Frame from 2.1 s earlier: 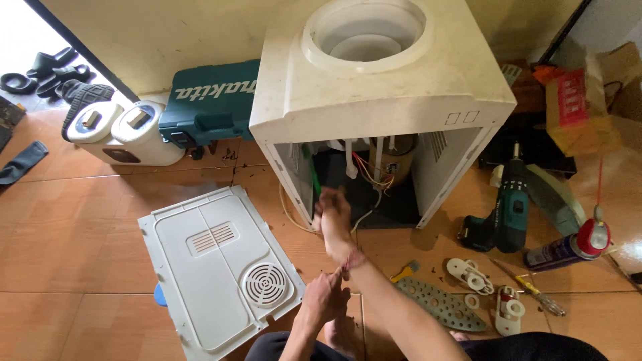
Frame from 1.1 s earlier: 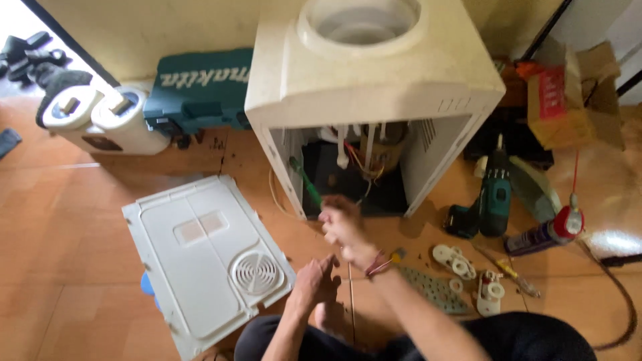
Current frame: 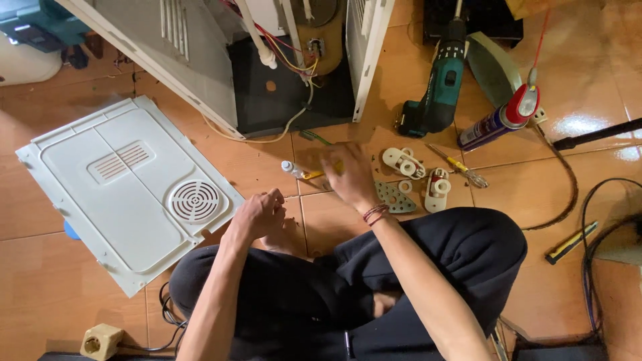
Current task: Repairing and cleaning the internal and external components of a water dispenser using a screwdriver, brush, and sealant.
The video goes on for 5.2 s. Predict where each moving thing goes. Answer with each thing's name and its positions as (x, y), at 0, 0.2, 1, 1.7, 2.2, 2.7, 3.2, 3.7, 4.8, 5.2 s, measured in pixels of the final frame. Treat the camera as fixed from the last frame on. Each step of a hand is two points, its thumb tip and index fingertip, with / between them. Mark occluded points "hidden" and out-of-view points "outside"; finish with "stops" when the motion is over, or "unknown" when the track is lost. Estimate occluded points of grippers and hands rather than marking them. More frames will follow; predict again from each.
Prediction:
small clear spray bottle: (299, 173) (298, 171) (269, 129) (184, 44) (171, 29) (185, 28) (193, 60) (189, 61) (215, 71) (217, 66)
right hand: (321, 157)/(325, 154) (292, 173)/(295, 151) (275, 88)/(253, 72) (184, 58)/(161, 11) (173, 43)/(148, 0) (176, 41)/(176, 4) outside/(180, 60) outside/(171, 47) (198, 6)/(201, 47) (201, 13)/(212, 43)

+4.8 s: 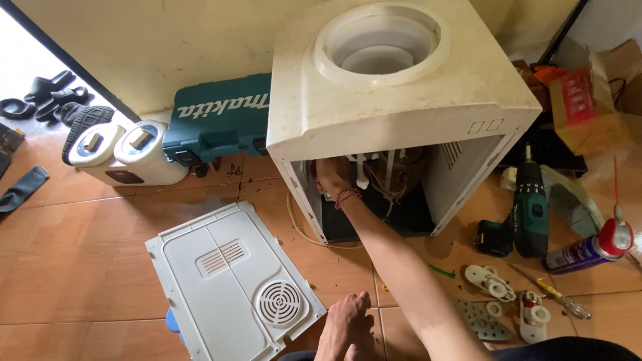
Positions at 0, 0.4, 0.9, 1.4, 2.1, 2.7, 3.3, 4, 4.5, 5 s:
small clear spray bottle: (326, 189) (321, 182) (325, 187) (336, 207) (329, 195) (331, 192) (338, 201) hidden hidden (383, 232)
left hand: (368, 316)/(359, 314) (368, 315)/(360, 309) (370, 316)/(364, 307) (368, 316)/(362, 307) (368, 317)/(363, 308) (368, 316)/(361, 308) (367, 314)/(364, 303) (364, 311)/(363, 301) (366, 311)/(364, 301) (361, 306)/(357, 309)
right hand: (322, 144)/(317, 170) (317, 146)/(318, 165) (317, 155)/(315, 176) (318, 162)/(318, 197) (318, 158)/(319, 184) (316, 160)/(319, 177) (318, 148)/(324, 188) (317, 154)/(329, 189) (323, 162)/(336, 203) (388, 225)/(377, 232)

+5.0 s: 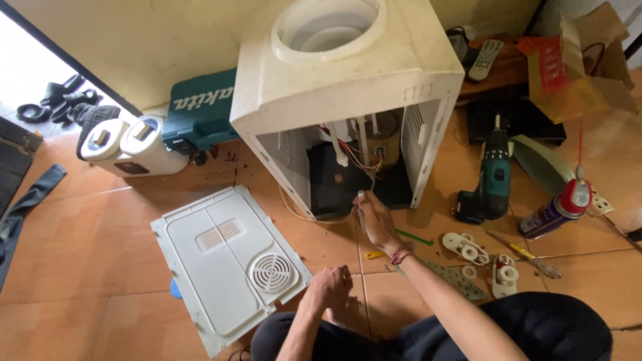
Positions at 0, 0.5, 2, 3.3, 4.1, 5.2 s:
green toothbrush: (409, 236) (409, 236) (409, 236) (393, 238) (417, 219) (487, 144)
small clear spray bottle: (361, 208) (424, 218) (434, 227) stops
left hand: (346, 278)/(343, 281) (348, 289)/(346, 288) (352, 289)/(350, 289) (351, 289)/(351, 289) (354, 291)/(351, 289) (286, 168)/(269, 160)
right hand: (362, 199)/(354, 206) (420, 213)/(412, 205) (412, 235)/(407, 231) (404, 245)/(405, 247) (413, 234)/(407, 238) (442, 168)/(463, 172)

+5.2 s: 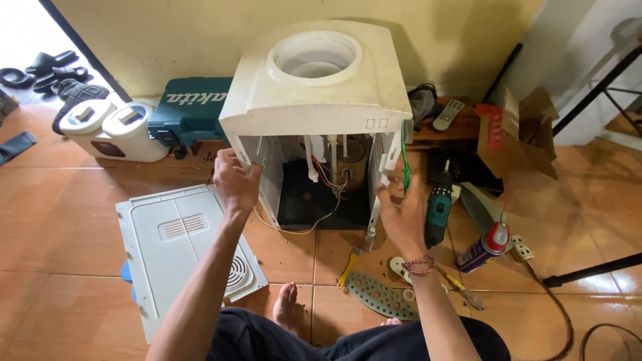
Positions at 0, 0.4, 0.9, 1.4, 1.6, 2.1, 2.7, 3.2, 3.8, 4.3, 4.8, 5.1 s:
green toothbrush: (405, 160) (424, 144) (446, 71) (350, 63) (337, 51) (342, 54) (361, 63) (353, 97) (353, 154) (353, 170) (355, 177) (357, 178)
white water dispenser: (317, 122) (317, 137) (317, 139) (306, 136) (306, 125) (299, 127) (289, 130) (264, 174) (260, 211) (254, 220) stops
left hand: (255, 165)/(241, 155) (262, 193)/(247, 179) (269, 166)/(228, 135) (278, 152)/(258, 94) (268, 141)/(247, 80) (289, 142)/(290, 64) (295, 179)/(289, 96) (264, 281)/(252, 212) (280, 294)/(230, 236) (227, 279)/(214, 243) (216, 280)/(208, 246) (217, 280)/(208, 247)
right hand: (382, 183)/(398, 189) (394, 170)/(414, 174) (384, 110)/(422, 94) (321, 127)/(369, 95) (316, 122)/(358, 77) (318, 137)/(354, 85) (341, 121)/(374, 120) (326, 163)/(360, 118) (322, 212)/(360, 177) (321, 228)/(361, 191) (322, 233)/(365, 196) (324, 236)/(368, 199)

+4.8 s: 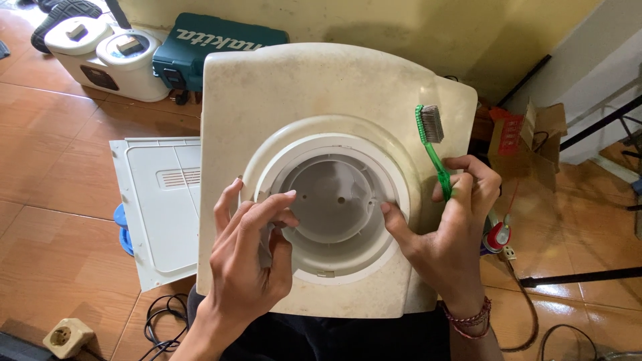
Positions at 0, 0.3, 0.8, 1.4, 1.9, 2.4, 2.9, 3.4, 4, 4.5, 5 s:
green toothbrush: (432, 153) (434, 154) (436, 147) (418, 80) (414, 65) (410, 57) (417, 55) (431, 53) (432, 54) (464, 55) (460, 63)
white water dispenser: (331, 183) (331, 182) (330, 178) (339, 99) (344, 97) (337, 97) (335, 98) (343, 99) (341, 109) (349, 108) (348, 115)
left hand: (277, 233)/(287, 197) (280, 233)/(290, 198) (288, 221)/(299, 192) (347, 85)/(354, 58) (351, 57)/(352, 42) (352, 50)/(349, 38) (358, 48)/(352, 51) (362, 69)/(350, 31) (369, 89)/(363, 35) (387, 91)/(382, 39) (372, 95)/(370, 53)
right hand: (384, 203)/(436, 173) (386, 205)/(436, 176) (384, 197)/(436, 169) (382, 135)/(425, 99) (387, 108)/(417, 91) (385, 115)/(418, 85) (396, 104)/(423, 70) (401, 115)/(438, 84) (409, 120)/(441, 81) (420, 112)/(461, 91) (386, 123)/(464, 76)

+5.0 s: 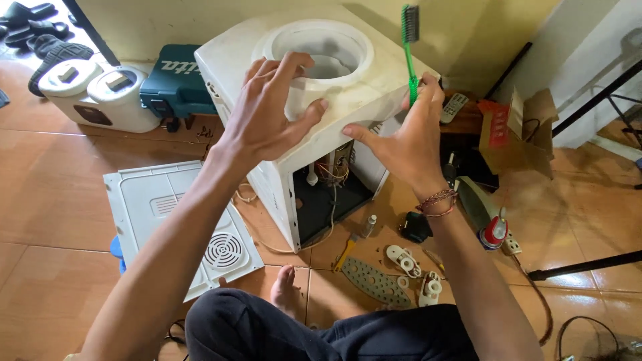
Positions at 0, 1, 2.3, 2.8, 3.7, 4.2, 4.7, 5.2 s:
green toothbrush: (410, 62) (423, 104) (402, 220) (356, 240) (376, 231) (373, 230) (369, 231) (366, 233)
small clear spray bottle: (369, 226) (369, 226) (377, 230) (339, 246) (354, 242) (360, 238) (360, 236) (344, 238)
white water dispenser: (313, 125) (295, 121) (302, 121) stops
left hand: (322, 106)/(313, 65) (374, 70)/(351, 62) (363, 221)/(367, 214) (326, 216)/(332, 210) (337, 208)/(353, 222) (353, 198)/(367, 229) (351, 203)/(365, 227) (333, 208)/(354, 227)
right hand: (345, 130)/(418, 74) (387, 137)/(401, 135) (399, 236)/(390, 249) (354, 252)/(348, 258) (377, 249)/(367, 257) (386, 243)/(375, 261) (378, 248)/(370, 260) (374, 251)/(364, 260)

